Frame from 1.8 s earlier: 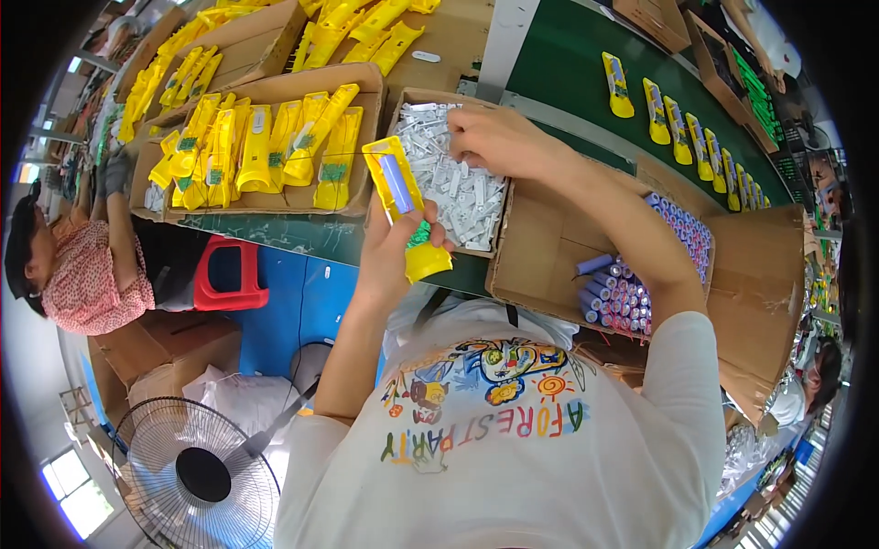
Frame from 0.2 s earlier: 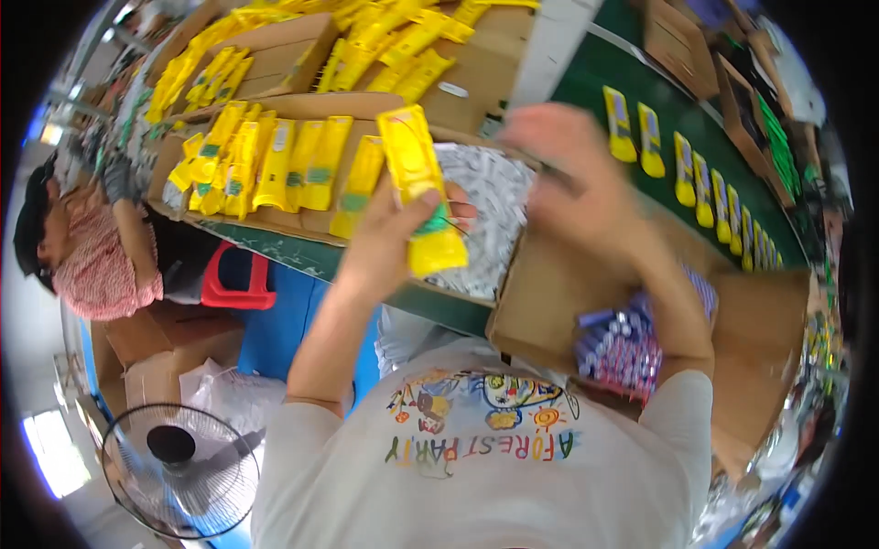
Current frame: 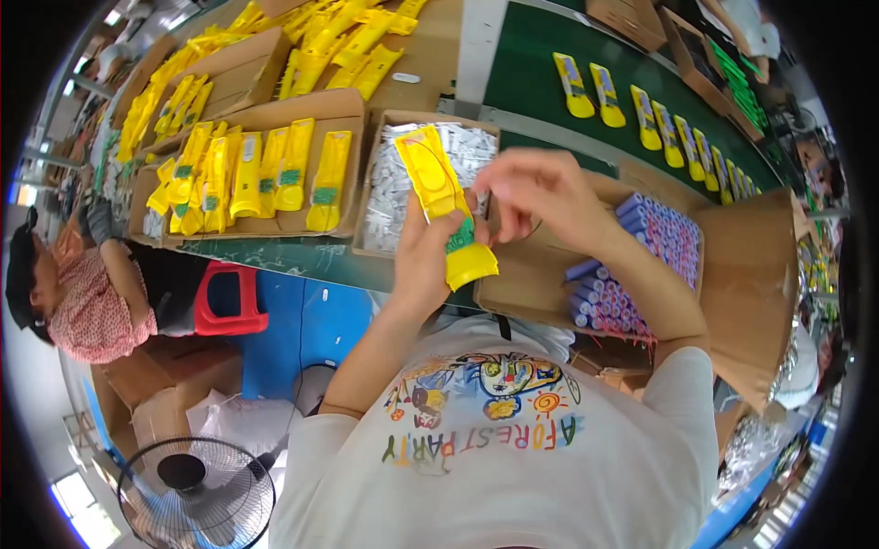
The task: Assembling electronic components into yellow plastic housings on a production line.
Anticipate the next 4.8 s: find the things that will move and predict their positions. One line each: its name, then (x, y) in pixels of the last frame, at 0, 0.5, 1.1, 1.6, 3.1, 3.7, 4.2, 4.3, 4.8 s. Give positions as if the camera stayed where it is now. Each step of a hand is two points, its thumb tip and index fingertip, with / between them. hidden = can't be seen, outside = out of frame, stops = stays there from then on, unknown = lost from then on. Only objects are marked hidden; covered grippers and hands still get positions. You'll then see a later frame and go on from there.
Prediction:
yellow plastic housing: (445, 206) (467, 228) (481, 239) (487, 237) (373, 269) (406, 252) (423, 241) (431, 242) (588, 106)
yellow plastic housing: (328, 180) (328, 180) (328, 180) (328, 180) (328, 180) (328, 180) (328, 180) (328, 180) (331, 159)
purple cylindrical battery: hidden hidden (569, 157) (519, 280) (362, 249) (398, 228) (422, 224) (432, 226) (587, 94)
left hand: (453, 210)/(447, 181) (480, 247)/(474, 212) (501, 272)/(488, 217) (502, 267)/(489, 219) (390, 278)/(385, 246) (409, 244)/(411, 230) (437, 246)/(428, 219) (447, 253)/(436, 215) (320, 193)/(311, 177)
right hand: (493, 238)/(480, 221) (562, 248)/(567, 237) (591, 167)/(588, 164) (513, 247)/(523, 236) (400, 265)/(363, 254) (424, 198)/(416, 189) (431, 188)/(441, 184) (430, 166)/(431, 158) (583, 63)/(582, 60)

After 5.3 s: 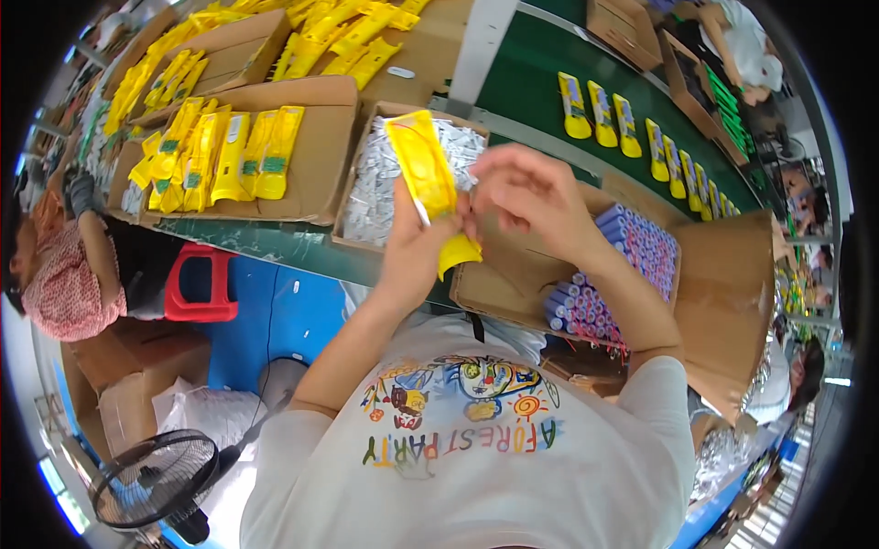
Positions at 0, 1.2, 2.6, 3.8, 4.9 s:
yellow plastic housing: (431, 189) (489, 244) (422, 236) (577, 104) (577, 104)
yellow plastic housing: (279, 152) (279, 152) (279, 152) (259, 137) (439, 229)
purple cylindrical battery: hidden (511, 207) (426, 208) (576, 92) (576, 92)
left hand: (453, 214)/(437, 169) (505, 261)/(501, 232) (419, 231)/(424, 219) (257, 173)/(245, 145) (456, 251)/(454, 225)
right hand: (485, 213)/(471, 202) (544, 268)/(541, 236) (415, 157)/(408, 145) (578, 50)/(581, 43) (517, 247)/(528, 237)

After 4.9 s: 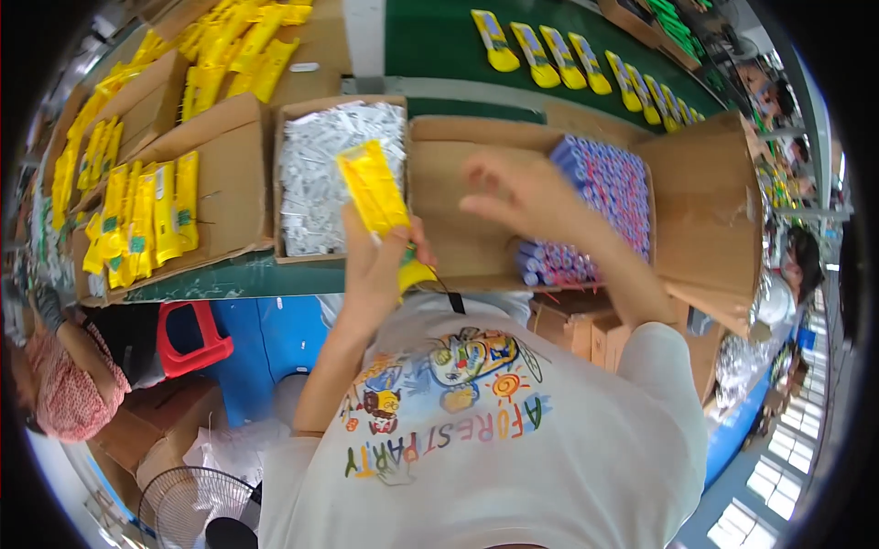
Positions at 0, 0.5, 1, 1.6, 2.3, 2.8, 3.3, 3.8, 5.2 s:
yellow plastic housing: (385, 213) (428, 242) (450, 234) (306, 252) (355, 241) (390, 230) (480, 38) stops
yellow plastic housing: hidden hidden (143, 225) (143, 225) (143, 225) (143, 225) (149, 218) (235, 173) (391, 214)
yellow plastic housing: (187, 200) (187, 200) (187, 200) (187, 200) (187, 200) (187, 200) (187, 200) (269, 131) (286, 149)
yellow plastic housing: (166, 211) (166, 211) (166, 211) (166, 211) (166, 211) (166, 211) (176, 198) hidden (234, 166)
purple cylindrical battery: hidden (548, 209) (453, 214) (283, 233) (338, 223) (381, 214) (475, 25) stops
small white plastic insert: hidden hidden hidden hidden (347, 188) (357, 171) hidden hidden hidden
left hand: (405, 231)/(397, 204) (440, 260)/(438, 219) (464, 252)/(459, 211) (315, 257)/(298, 221) (350, 235)/(353, 221) (371, 240)/(368, 194) (189, 207)/(164, 210) (254, 177)/(240, 148) (396, 224)/(396, 184)
right hand: (470, 210)/(480, 196) (563, 210)/(558, 199) (486, 262)/(461, 249) (359, 163)/(358, 159) (361, 195)/(352, 173) (374, 169)/(357, 156) outside (355, 148)/(329, 131) (505, 198)/(488, 180)

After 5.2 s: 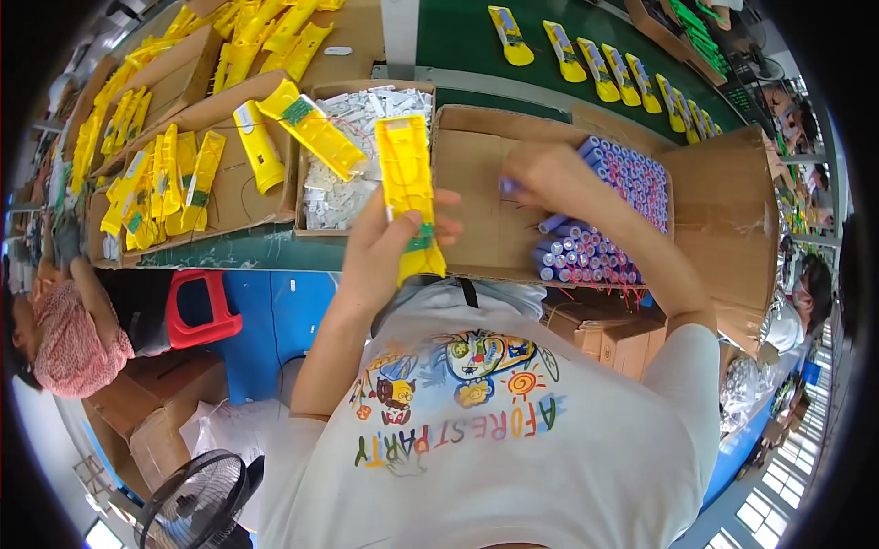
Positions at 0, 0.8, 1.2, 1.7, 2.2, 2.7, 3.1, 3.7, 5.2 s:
yellow plastic housing: (411, 199) (428, 198) (419, 207) (361, 215) (382, 212) (384, 211) (419, 216) (502, 47) (528, 40)
yellow plastic housing: (312, 129) (312, 129) (312, 129) (312, 129) (312, 129) (312, 129) (312, 129) (311, 149) (414, 170)
purple cylindrical battery: (510, 185) (460, 172) (426, 189) (353, 191) (381, 186) (388, 192) (419, 199) (499, 36) (526, 28)
small white plastic insert: hidden hidden hidden hidden (392, 109) (380, 155) (401, 155) hidden hidden
left hand: (414, 210)/(417, 171) (445, 218)/(435, 176) (431, 228)/(421, 181) (373, 223)/(359, 186) (382, 202)/(388, 184) (394, 209)/(384, 181) (426, 216)/(425, 191) (275, 164)/(286, 124) (437, 199)/(415, 147)
right hand: (524, 194)/(508, 175) (465, 202)/(479, 185) (415, 217)/(449, 197) (394, 111)/(389, 102) (402, 118)/(393, 104) (397, 153)/(383, 139) (415, 156)/(402, 147) (498, 4)/(497, 1) (440, 174)/(443, 174)

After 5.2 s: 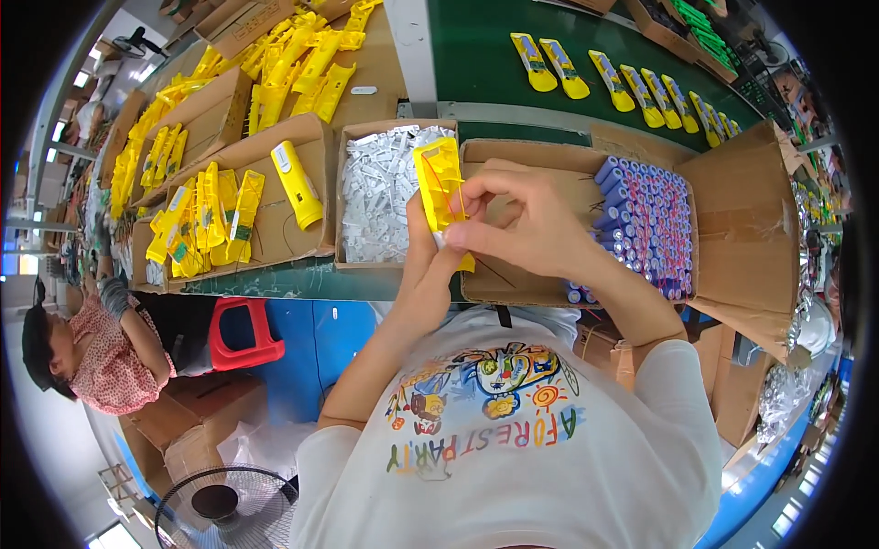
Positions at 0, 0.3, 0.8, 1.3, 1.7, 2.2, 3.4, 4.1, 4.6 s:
yellow plastic housing: (444, 203) (443, 210) (473, 246) (466, 246) (476, 230) (436, 237) (407, 247) (550, 72) (537, 66)
yellow plastic housing: (297, 184) (297, 184) (297, 184) (297, 184) (297, 184) (297, 184) (297, 184) (308, 184) (397, 208)
purple cylindrical battery: hidden hidden hidden (585, 218) (493, 190) (435, 220) (397, 223) (549, 56) (535, 54)
left hand: (465, 230)/(443, 181) (450, 226)/(445, 192) (477, 259)/(476, 226) (475, 260)/(475, 231) (489, 245)/(475, 205) (453, 266)/(429, 212) (405, 243)/(405, 222) (307, 182)/(280, 171) (401, 211)/(388, 170)
right hand: (465, 207)/(469, 206) (471, 247)/(480, 243) (546, 197)/(544, 182) (568, 202)/(571, 186) (499, 213)/(508, 218) (429, 253)/(454, 251) (395, 178)/(404, 163) (546, 23)/(542, 20) (458, 230)/(433, 226)

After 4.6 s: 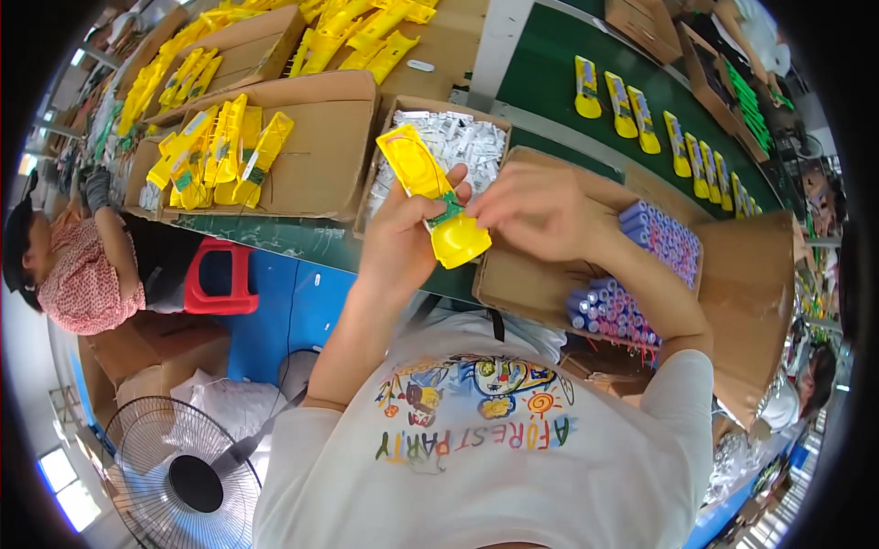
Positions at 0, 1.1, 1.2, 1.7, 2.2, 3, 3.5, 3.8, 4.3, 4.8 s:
yellow plastic housing: (433, 196) (502, 230) (516, 241) (503, 238) (510, 259) (360, 236) (386, 232) (421, 241) (426, 235) (493, 208)
purple cylindrical battery: hidden hidden hidden hidden (531, 243) (351, 214) (375, 204) (416, 204) (421, 209) (507, 191)
small white plastic insert: hidden hidden hidden hidden hidden hidden (425, 184) (437, 236) (454, 166) (496, 141)
left hand: (439, 201)/(432, 155) (499, 258)/(503, 220) (508, 270)/(518, 229) (512, 263)/(508, 225) (519, 280)/(524, 226) (371, 242)/(359, 204) (393, 211)/(396, 196) (428, 216)/(450, 218) (426, 209)/(428, 197) (452, 222)/(461, 189)
right hand: (494, 235)/(473, 225) (596, 244)/(601, 236) (586, 247)/(587, 237) (599, 248)/(615, 238) (546, 285)/(531, 260) (443, 162)/(439, 153) (445, 185)/(440, 181) (452, 218)/(435, 211) (467, 179)/(480, 189) (508, 140)/(496, 127)

